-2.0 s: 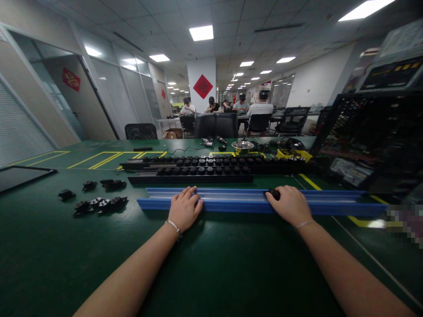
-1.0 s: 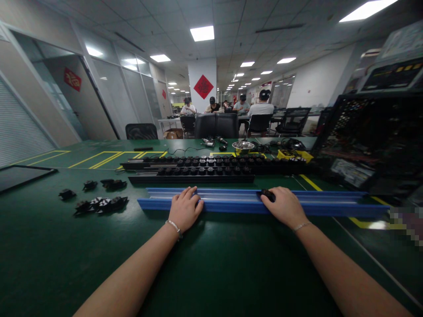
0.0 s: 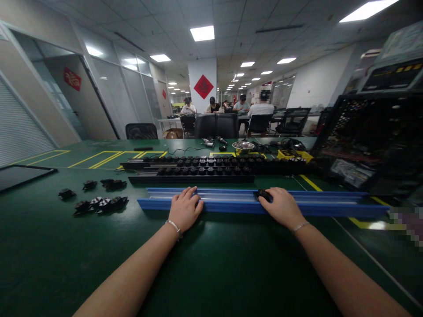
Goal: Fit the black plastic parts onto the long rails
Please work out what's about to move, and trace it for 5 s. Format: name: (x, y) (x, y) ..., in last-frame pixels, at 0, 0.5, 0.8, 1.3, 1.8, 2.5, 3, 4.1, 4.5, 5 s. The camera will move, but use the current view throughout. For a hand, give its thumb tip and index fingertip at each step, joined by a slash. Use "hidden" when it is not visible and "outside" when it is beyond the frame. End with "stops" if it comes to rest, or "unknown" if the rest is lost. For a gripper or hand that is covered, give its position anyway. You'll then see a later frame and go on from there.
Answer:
small black plastic socket module: (263, 195) (261, 195) (255, 195) (252, 195) (248, 194) (237, 194) (233, 194) (226, 194) stops
left hand: (202, 201)/(201, 201) (202, 201)/(203, 194) (202, 201)/(202, 190) unknown
right hand: (260, 196)/(264, 200) (257, 196)/(259, 198) (254, 197)/(257, 196) (253, 198)/(255, 195) (250, 199)/(251, 193) (245, 205)/(243, 200) (241, 209)/(238, 199) (236, 215)/(232, 197) (234, 217)/(229, 195) (235, 216)/(230, 193)

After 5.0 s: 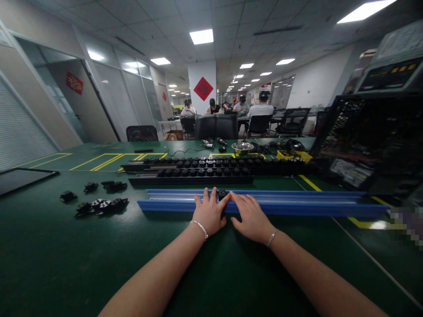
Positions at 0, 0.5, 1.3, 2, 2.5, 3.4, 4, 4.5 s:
small black plastic socket module: (222, 195) (219, 194) (212, 194) (203, 194) (199, 194) (196, 195) (187, 193) (179, 194)
left hand: (225, 220)/(230, 193) (222, 217)/(226, 195) (217, 218)/(219, 195) (208, 218)/(210, 194) (204, 219)/(205, 194) (203, 216)/(203, 193) (197, 208)/(196, 194) (187, 202)/(189, 194)
right hand: (234, 217)/(229, 194) (239, 213)/(233, 201) (240, 211)/(236, 203) stops

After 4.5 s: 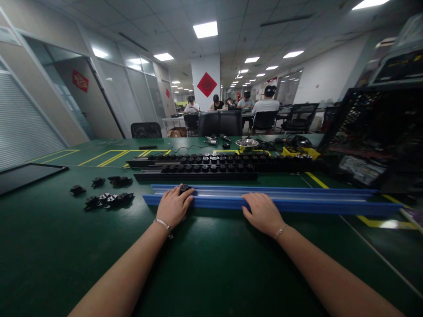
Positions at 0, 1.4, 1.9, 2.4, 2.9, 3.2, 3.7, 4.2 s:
small black plastic socket module: (184, 189) (174, 189) (172, 189) (167, 188) (166, 188) (164, 188) (158, 188) (155, 188)
left hand: (191, 197)/(193, 190) (179, 193)/(181, 189) (177, 193)/(179, 189) (173, 192)/(175, 189) (171, 192)/(173, 189) (168, 192)/(171, 189) (163, 190)/(167, 189) (160, 190)/(163, 188)

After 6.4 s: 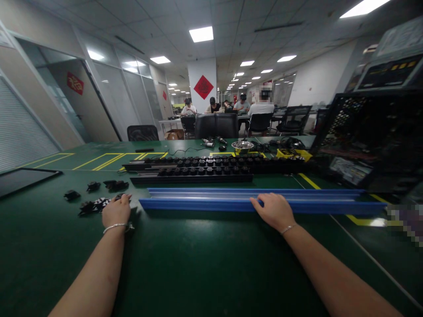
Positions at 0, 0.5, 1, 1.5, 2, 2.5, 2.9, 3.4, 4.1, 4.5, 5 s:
long blue rail: (254, 201) (253, 199) (246, 181) (232, 163) (234, 162) (228, 175) (233, 176) (236, 176) stops
long black rail with socket modules: (194, 178) (194, 178) (194, 177) (194, 177) (202, 191) (204, 203) (211, 204) (242, 203) (258, 200) stops
small black plastic socket module: hidden hidden hidden hidden (166, 187) (176, 198) (183, 199) (204, 200) (225, 197) stops
right hand: (251, 199)/(259, 207) (258, 204)/(260, 204) (268, 187)/(269, 187) (247, 168)/(249, 166) (242, 164)/(244, 163) (232, 175)/(230, 174) (239, 179)/(237, 177) (243, 179)/(241, 176) (243, 197)/(240, 188) (237, 202)/(238, 191) (235, 205)/(236, 191)

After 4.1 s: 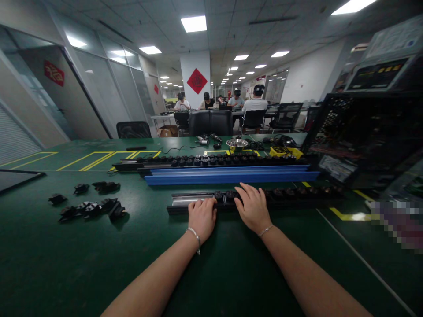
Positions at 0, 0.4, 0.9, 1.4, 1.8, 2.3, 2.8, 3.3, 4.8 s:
small black plastic socket module: (219, 196) (218, 196) (217, 195) (210, 195) (210, 195) (205, 194) (202, 194) (201, 194) (189, 195)
left hand: (214, 209)/(216, 203) (222, 214)/(223, 198) (220, 214)/(224, 199) (214, 212)/(217, 197) (214, 212)/(217, 195) (211, 210)/(211, 195) (208, 209)/(208, 196) (206, 210)/(208, 194) (197, 206)/(196, 195)
right hand: (237, 197)/(235, 187) (232, 202)/(232, 190) stops

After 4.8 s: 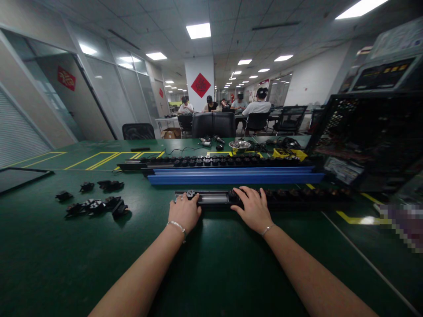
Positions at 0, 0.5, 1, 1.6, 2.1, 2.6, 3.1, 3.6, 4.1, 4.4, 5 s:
small black plastic socket module: (191, 195) (187, 195) (184, 196) (179, 196) (177, 195) (173, 195) (168, 194) (141, 196) (132, 201) (125, 205) (125, 205)
left hand: (199, 207)/(198, 195) (195, 209)/(195, 195) (192, 212)/(190, 195) (188, 208)/(185, 194) (188, 202)/(185, 193) (182, 199)/(181, 194) (177, 197)/(177, 193) (152, 194)/(150, 195) (142, 192)/(136, 187) (204, 199)/(203, 186) (236, 197)/(230, 192)

